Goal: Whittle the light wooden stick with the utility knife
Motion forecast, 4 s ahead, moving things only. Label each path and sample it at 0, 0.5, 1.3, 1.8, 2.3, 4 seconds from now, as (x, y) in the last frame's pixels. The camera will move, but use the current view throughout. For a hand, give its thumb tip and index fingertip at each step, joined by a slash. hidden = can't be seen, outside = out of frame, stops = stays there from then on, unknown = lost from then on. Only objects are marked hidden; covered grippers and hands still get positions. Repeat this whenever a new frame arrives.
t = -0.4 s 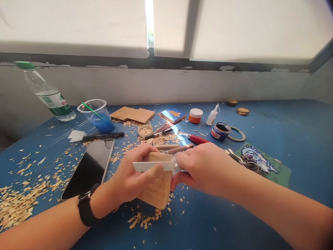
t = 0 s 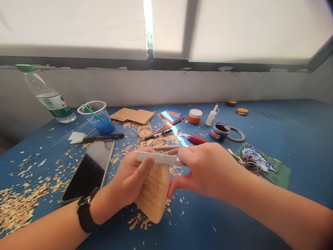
light wooden block: (154, 191) (155, 197) (151, 207) (156, 210) (157, 215) (163, 208)
utility knife with long blade: (173, 160) (171, 167) (165, 190) (164, 202) (165, 199) (172, 186)
left hand: (157, 156)/(160, 169) (161, 165)/(160, 174) (167, 201)/(175, 175) (176, 213)/(180, 175) (177, 213)/(171, 196) (163, 195)/(176, 166)
right hand: (167, 189)/(188, 169) (167, 187)/(189, 176) (163, 200)/(180, 195) (167, 203)/(176, 194) (172, 197)/(184, 195) (173, 198)/(184, 189)

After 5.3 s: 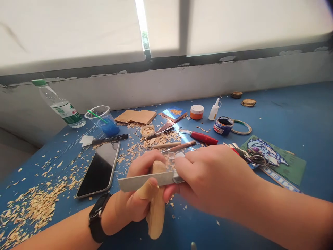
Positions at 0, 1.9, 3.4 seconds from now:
light wooden block: (157, 200) (158, 183) (154, 185)
utility knife with long blade: (169, 178) (170, 188) (168, 183)
left hand: (160, 174)/(164, 178) (176, 196)/(173, 157) (166, 201)/(168, 161)
right hand: (176, 176)/(189, 178) (181, 186)/(191, 189) (165, 191)/(183, 179)

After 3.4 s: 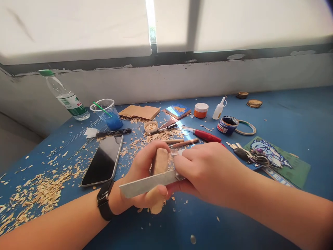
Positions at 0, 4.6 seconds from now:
light wooden block: (159, 177) (162, 192)
left hand: (171, 192)/(172, 155) (164, 194)/(171, 166)
right hand: (168, 184)/(186, 173) (169, 196)/(185, 182)

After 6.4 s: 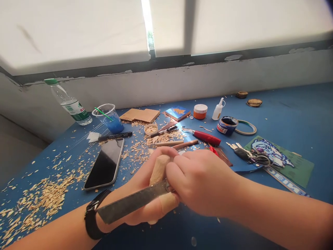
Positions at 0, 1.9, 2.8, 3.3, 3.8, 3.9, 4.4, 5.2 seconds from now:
light wooden block: (157, 179) (159, 185) (163, 189) (164, 189) (166, 189) (164, 186) (160, 188) (160, 182)
utility knife with long blade: (162, 187) (166, 169) (167, 174) (169, 186) (169, 176) (169, 172) (167, 174) (170, 161)
left hand: (178, 196)/(183, 161) (179, 169)/(179, 157) (182, 176)/(185, 165) unknown
right hand: (179, 176)/(178, 182) (188, 168)/(182, 171) (191, 165)/(182, 167) (186, 176)/(188, 181) (181, 178)/(187, 177) (185, 172)/(186, 174) (178, 181)/(184, 176) (182, 172)/(187, 172)

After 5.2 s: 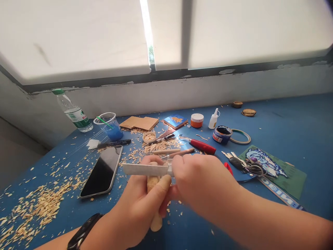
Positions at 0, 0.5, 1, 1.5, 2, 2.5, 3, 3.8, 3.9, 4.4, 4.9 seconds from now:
light wooden block: (155, 191) (148, 196) (148, 187) (148, 194) (149, 193) (151, 194) (153, 178) (155, 188) (156, 188) (153, 195) (147, 189)
utility knife with long blade: (165, 169) (160, 168) (156, 162) (153, 175) (153, 178) (157, 167) (151, 188) (158, 176) (158, 176) (156, 169) (148, 172)
left hand: (169, 172)/(170, 169) (163, 193)/(169, 185) (157, 190)/(166, 178) (165, 179)/(173, 179) (169, 180)/(177, 196) (170, 171)/(174, 157) (166, 194)/(179, 178) (176, 181)/(174, 163) (177, 180)/(174, 162) (173, 171)/(171, 155) unknown
right hand: (178, 181)/(181, 181) (169, 172)/(166, 168) (168, 168)/(163, 164) (164, 177)/(169, 175) (176, 177)/(171, 175) (180, 173)/(177, 175) (172, 188)/(168, 185) (190, 180)/(181, 182) (190, 180)/(180, 181) (182, 174)/(177, 175) (171, 176)/(166, 174)

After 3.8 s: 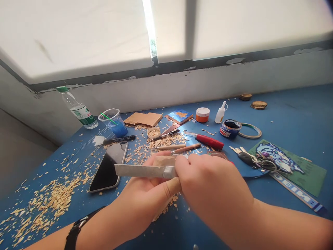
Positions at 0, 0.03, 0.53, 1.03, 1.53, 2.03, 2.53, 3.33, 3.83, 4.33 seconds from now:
light wooden block: (162, 183) (163, 183) (160, 190) (154, 185) (149, 180) (148, 178) (152, 166) (153, 175) (155, 176) (154, 168)
utility knife with long blade: (164, 172) (165, 172) (162, 164) (153, 168) (156, 167) (163, 154) (161, 173) (165, 160) (162, 167) (164, 174)
left hand: (184, 177)/(181, 159) (185, 176)/(181, 158) (181, 166)/(177, 150) unknown
right hand: (198, 176)/(188, 177) (198, 175)/(188, 177) (189, 169)/(184, 170) (177, 172)/(172, 169) (183, 164)/(174, 168) (184, 161)/(183, 167) (185, 163)/(182, 167) (193, 166)/(186, 170) (187, 165)/(182, 171) (190, 174)/(183, 175)

